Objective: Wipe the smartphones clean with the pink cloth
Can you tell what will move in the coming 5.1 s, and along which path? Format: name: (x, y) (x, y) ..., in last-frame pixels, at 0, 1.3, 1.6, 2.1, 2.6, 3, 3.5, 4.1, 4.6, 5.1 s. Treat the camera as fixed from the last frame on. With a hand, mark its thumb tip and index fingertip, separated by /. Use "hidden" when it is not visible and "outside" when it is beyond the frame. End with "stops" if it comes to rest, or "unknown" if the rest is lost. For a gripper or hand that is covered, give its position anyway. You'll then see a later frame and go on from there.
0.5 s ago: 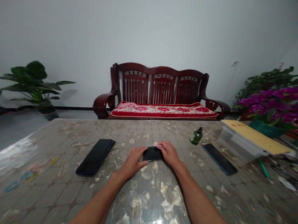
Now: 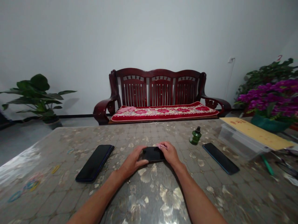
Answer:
silver smartphone with black screen: (153, 154) (142, 146) (142, 147) (143, 148) (144, 148) (147, 151) (150, 155) (149, 159) (155, 162) (156, 163)
small pink cloth: (162, 146) (161, 144) (155, 147) (151, 152) (150, 153) (157, 148) (160, 147) (155, 150) (162, 149) (161, 150)
left hand: (148, 161)/(148, 148) (131, 142)/(140, 138) unknown
right hand: (160, 145)/(158, 146) (159, 143)/(158, 140) (154, 148)/(150, 145) (153, 152)/(147, 149) (154, 153)/(147, 150) (157, 147)/(154, 146) (158, 146)/(157, 144) (154, 149)/(152, 148) (161, 147)/(160, 146) (158, 148)/(157, 148)

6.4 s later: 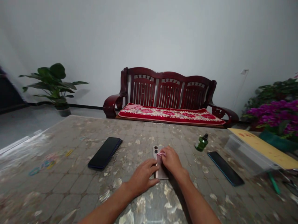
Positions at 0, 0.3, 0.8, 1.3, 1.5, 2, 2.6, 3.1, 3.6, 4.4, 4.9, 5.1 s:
small pink cloth: (161, 154) (159, 146) (160, 146) (159, 147) (161, 152) (157, 145) (156, 151) (153, 150) (159, 149) (154, 153) (161, 149) (162, 155)
right hand: (163, 154)/(159, 155) (160, 146)/(159, 146) (160, 146)/(159, 148) (159, 147)/(159, 149) (161, 152)/(160, 154) (157, 144)/(156, 146) (158, 150)/(156, 153) (156, 148)/(154, 151) (159, 148)/(158, 151) (158, 153)/(154, 155) (163, 148)/(160, 150) (164, 155)/(161, 156)

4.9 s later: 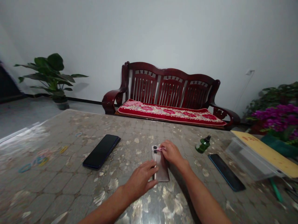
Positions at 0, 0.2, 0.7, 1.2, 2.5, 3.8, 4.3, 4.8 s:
silver smartphone with black screen: (160, 164) (160, 164) (160, 163) (160, 163) (161, 163) (157, 154) (153, 155) (152, 156)
small pink cloth: (161, 149) (162, 155) (162, 151) (162, 153) (166, 157) (171, 151) (167, 153) (163, 152)
left hand: (156, 181)/(160, 171) (156, 181)/(160, 171) (156, 182)/(160, 171) (155, 182)/(160, 173) (158, 181)/(161, 175) (148, 162)/(145, 153) (144, 165)/(145, 155) (144, 165)/(145, 157)
right hand: (163, 149)/(160, 150) (163, 156)/(160, 157) (163, 153)/(160, 153) (163, 154)/(160, 154) (163, 158)/(163, 159) (169, 150)/(169, 150) (167, 152)/(166, 154) (163, 151)/(162, 153)

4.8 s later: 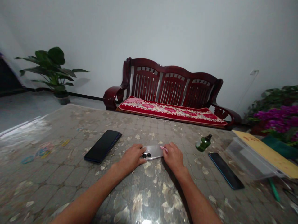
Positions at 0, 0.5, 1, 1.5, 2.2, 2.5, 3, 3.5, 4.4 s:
small pink cloth: (164, 149) (164, 148) (163, 147) (164, 145) (149, 148) (156, 145) (151, 145) (159, 143) (170, 151)
left hand: (144, 161)/(146, 153) (145, 161)/(146, 153) (145, 161)/(146, 155) (145, 161)/(145, 156) (145, 160)/(144, 158) stops
right hand: (164, 148)/(163, 150) (163, 147)/(162, 148) (163, 146)/(162, 148) (164, 144)/(163, 145) (151, 146)/(151, 148) (156, 143)/(156, 146) (152, 144)/(152, 146) (160, 142)/(160, 144) (171, 153)/(170, 152)

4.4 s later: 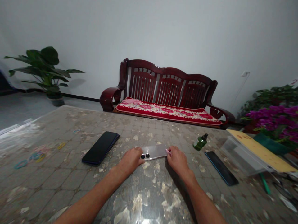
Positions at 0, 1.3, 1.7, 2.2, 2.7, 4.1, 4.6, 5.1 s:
silver smartphone with black screen: (154, 152) (153, 152) (153, 152) (150, 154) (150, 157) (149, 156) (147, 154) (138, 152)
small pink cloth: (168, 151) (165, 147) (163, 146) (159, 152) (159, 157) (158, 151) (155, 152) (141, 155)
left hand: (142, 160)/(142, 160) (144, 160)/(144, 159) (143, 159)/(145, 156) (139, 148)/(141, 145) (144, 156)/(146, 145) (154, 155)/(151, 147) (145, 142)/(147, 148) (138, 146)/(142, 147)
right hand: (169, 153)/(169, 152) (166, 147)/(165, 148) (163, 145)/(162, 148) (158, 151)/(158, 154) (157, 156)/(157, 158) (156, 150)/(158, 152) (153, 150)/(154, 152) (141, 150)/(142, 155)

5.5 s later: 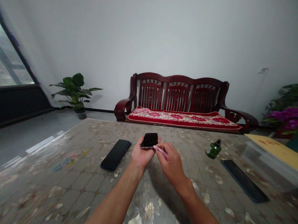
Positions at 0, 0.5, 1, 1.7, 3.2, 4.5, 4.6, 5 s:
silver smartphone with black screen: (149, 141) (150, 143) (151, 143) hidden (164, 159) (165, 161) stops
small pink cloth: (160, 150) (155, 154) (156, 154) (158, 153) (170, 152) (169, 150) (167, 149) (165, 149)
right hand: (159, 149)/(156, 148) (157, 153)/(151, 152) (158, 152)/(151, 151) (159, 152)/(153, 151) (168, 149)/(167, 150) (167, 146)/(167, 149) (165, 146)/(166, 148) (165, 148)/(164, 151)

